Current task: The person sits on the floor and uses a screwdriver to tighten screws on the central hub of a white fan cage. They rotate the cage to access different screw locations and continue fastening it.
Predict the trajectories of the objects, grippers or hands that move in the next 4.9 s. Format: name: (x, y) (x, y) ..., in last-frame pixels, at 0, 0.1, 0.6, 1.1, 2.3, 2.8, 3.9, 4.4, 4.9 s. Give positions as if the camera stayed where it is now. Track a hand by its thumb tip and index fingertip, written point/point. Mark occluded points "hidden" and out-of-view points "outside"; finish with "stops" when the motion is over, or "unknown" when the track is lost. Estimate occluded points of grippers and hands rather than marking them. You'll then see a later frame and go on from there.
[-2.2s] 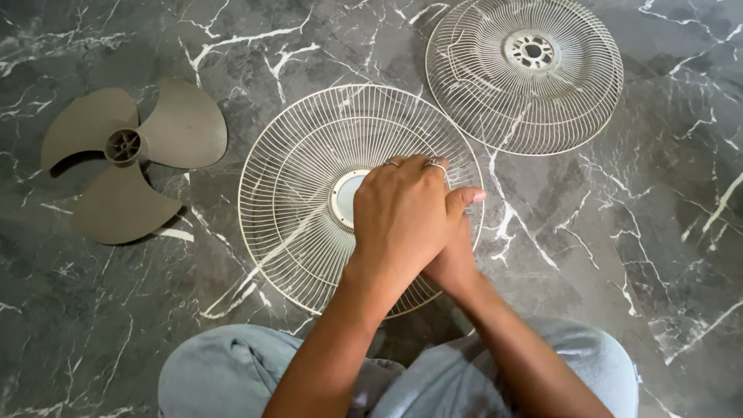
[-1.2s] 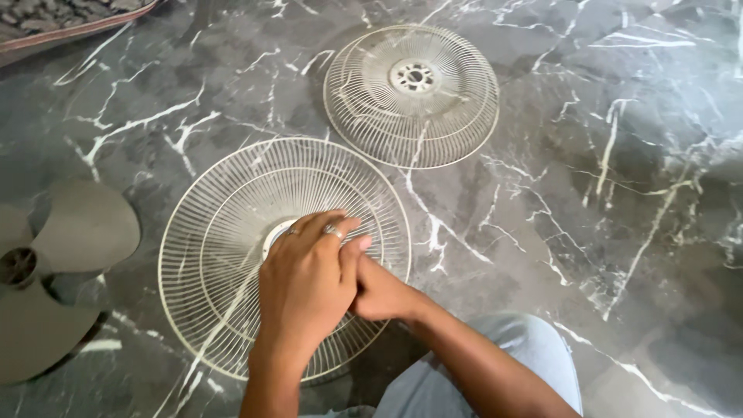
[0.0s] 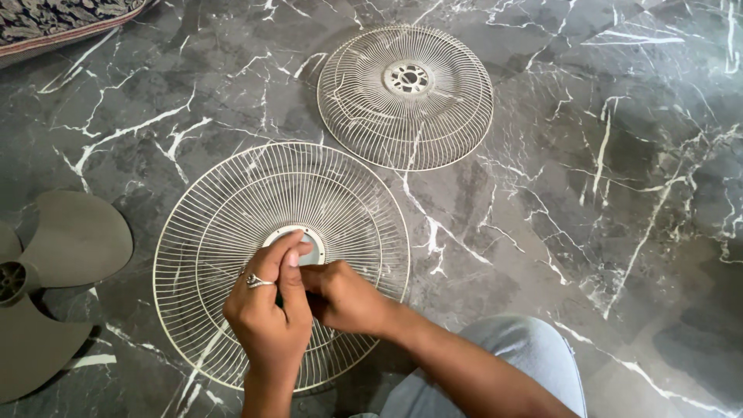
green-handled screwdriver with yellow shaft: hidden hidden (276, 284) (287, 285) (306, 276) (330, 293) (358, 284) (330, 279) (322, 315)
left hand: (291, 251)/(295, 233) (289, 249)/(291, 228) (287, 248)/(286, 223) (302, 255)/(299, 240) (311, 282)/(308, 280) (321, 289)/(322, 280) (328, 289)/(323, 268) (331, 281)/(323, 275) (315, 314)/(309, 294)
right hand: (308, 304)/(290, 291) (306, 304)/(289, 287) (303, 297)/(297, 273) (304, 290)/(300, 262) (293, 297)/(272, 259) (289, 305)/(313, 277) (319, 269)/(333, 300) (310, 286)/(310, 278) (280, 322)/(318, 301)

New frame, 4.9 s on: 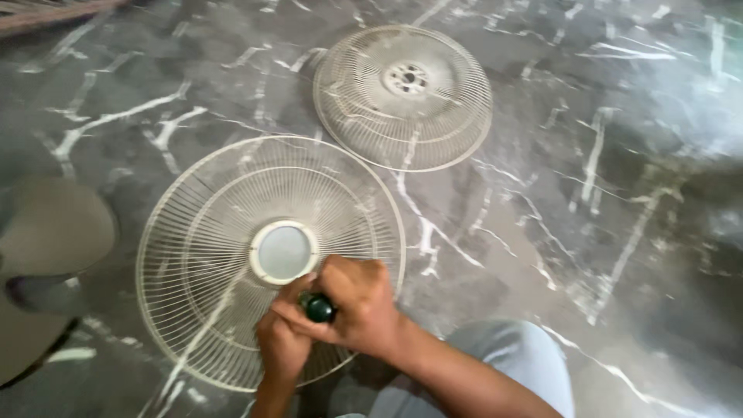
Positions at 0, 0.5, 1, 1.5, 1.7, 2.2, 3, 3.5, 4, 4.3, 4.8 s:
green-handled screwdriver with yellow shaft: (318, 308) (404, 204) (370, 222) (387, 224) (389, 224) (378, 231) (346, 257) (350, 267) (393, 244) (388, 259) (367, 255)
left hand: (306, 307)/(301, 287) (309, 346)/(293, 320) (324, 345)/(306, 317) (326, 349)/(311, 323) (326, 350)/(311, 322) (324, 349)/(309, 321) (327, 350)/(313, 319) (328, 353)/(316, 323) (322, 348)/(308, 328) (314, 318)/(303, 302) (304, 299)/(301, 302)
right hand: (282, 311)/(321, 292) (488, 177)/(467, 193) (365, 245)/(366, 236) (364, 261)/(375, 226) (365, 259)/(373, 226) (360, 247)/(361, 236) (338, 298)/(337, 274) (353, 258)/(340, 260) (383, 253)/(390, 243) (369, 257)/(377, 257) (348, 272)/(363, 263)

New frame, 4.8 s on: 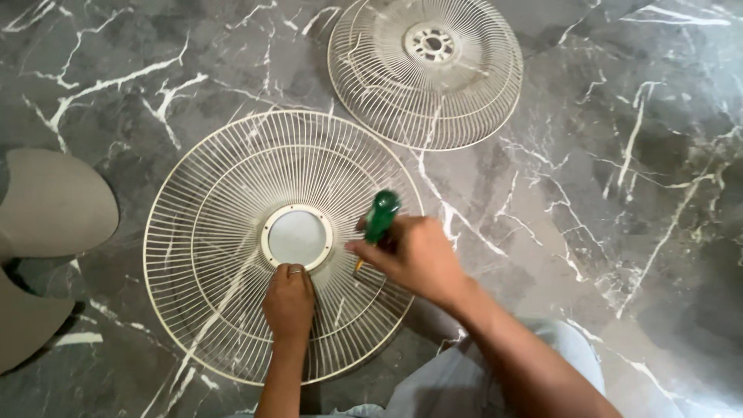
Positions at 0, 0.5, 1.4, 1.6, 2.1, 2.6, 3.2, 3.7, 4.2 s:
green-handled screwdriver with yellow shaft: (375, 230) (362, 226) (388, 206) (388, 208) (377, 217) (373, 224) (362, 244) (357, 245) (356, 257)
left hand: (302, 270)/(299, 273) (301, 271)/(298, 266) (310, 295)/(284, 269) (321, 298)/(293, 271) stops
right hand: (355, 248)/(370, 238) (351, 257)/(362, 250) (351, 232)/(350, 233) (350, 233)/(350, 233) (344, 240)/(345, 236) (342, 246)/(343, 241) (330, 262)/(330, 256) (325, 264)/(327, 258) (318, 266)/(339, 262)

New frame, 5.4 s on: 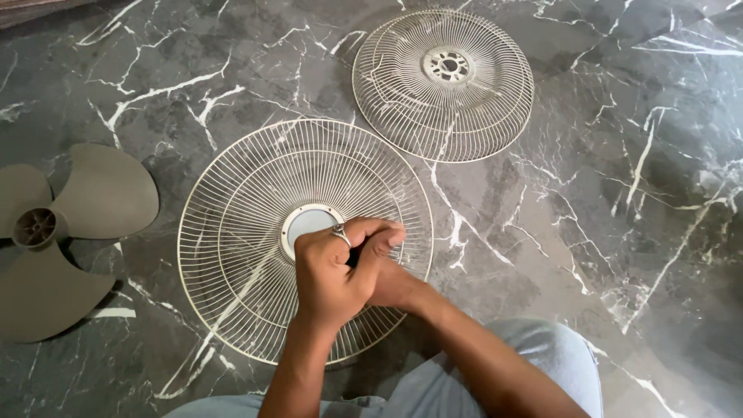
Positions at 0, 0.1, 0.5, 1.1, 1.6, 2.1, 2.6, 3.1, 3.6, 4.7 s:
green-handled screwdriver with yellow shaft: hidden hidden (324, 249) (350, 224) (368, 208) (420, 201) (420, 199) (404, 206) (389, 204) (364, 220)
white wire fan cage with solid round hub: (313, 233) (313, 233) (313, 233) (313, 233) (313, 233) (311, 240) (316, 241) (317, 246) (317, 241) (329, 238)
left hand: (394, 231)/(395, 223) (386, 225)/(393, 215) (378, 214)/(347, 202) (389, 234)/(392, 229) (316, 238)/(297, 225) (326, 288)/(314, 269) (318, 286)/(310, 270) (309, 285)/(296, 269) (359, 293)/(338, 263) (351, 273)/(343, 256)
right hand: (340, 282)/(333, 264) (341, 273)/(333, 266) (335, 276)/(333, 261) (342, 263)/(335, 256) (340, 238)/(350, 230) (369, 197)/(389, 212) (372, 204)/(387, 206) (364, 216)/(378, 215) (361, 225)/(375, 222) (356, 246)/(374, 240)

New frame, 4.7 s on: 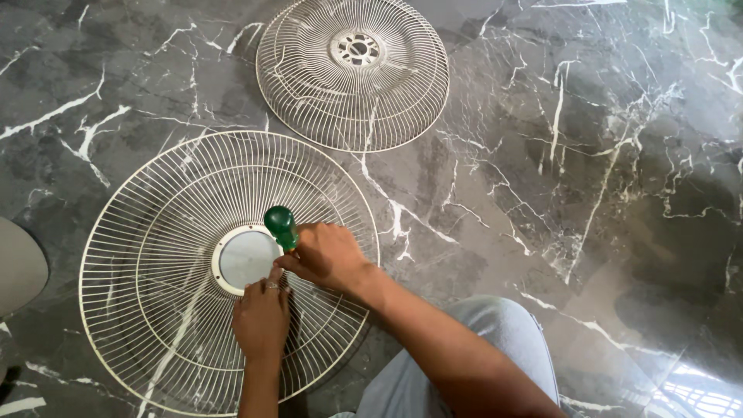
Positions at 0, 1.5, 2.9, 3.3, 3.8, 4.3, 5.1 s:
green-handled screwdriver with yellow shaft: (283, 232) (314, 227) (310, 249) (309, 248) (307, 250) (310, 250) (305, 259)
white wire fan cage with solid round hub: (248, 259) (217, 273) stops
left hand: (286, 288)/(273, 271) (304, 360)/(279, 331) (305, 361)/(284, 330) stops
right hand: (280, 264)/(300, 251) (275, 269)/(282, 262) (269, 281)/(277, 271) stops

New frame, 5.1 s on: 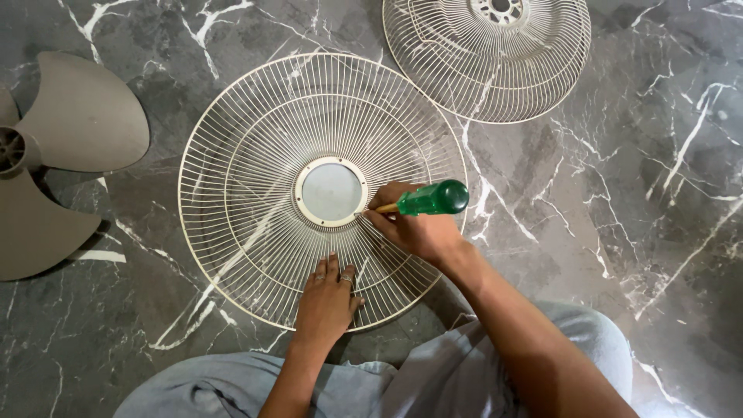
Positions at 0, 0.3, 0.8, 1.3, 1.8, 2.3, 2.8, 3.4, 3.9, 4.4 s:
green-handled screwdriver with yellow shaft: (413, 203) (413, 205) (404, 208) (378, 224) hidden hidden hidden hidden hidden hidden
left hand: (363, 298)/(350, 263) (365, 298)/(350, 263) (362, 297)/(350, 263) (425, 232)/(399, 173) (517, 182)/(528, 183) (490, 213)/(478, 189) (483, 179)/(408, 123) (475, 176)/(418, 140) (478, 177)/(424, 145) (480, 183)/(434, 150)
right hand: (369, 215)/(380, 209) (369, 216)/(382, 211) (362, 215)/(380, 212) (364, 215)/(370, 221) (397, 231)/(377, 201) (384, 236)/(374, 208) (368, 218)/(377, 209) (369, 226)/(372, 204) stops

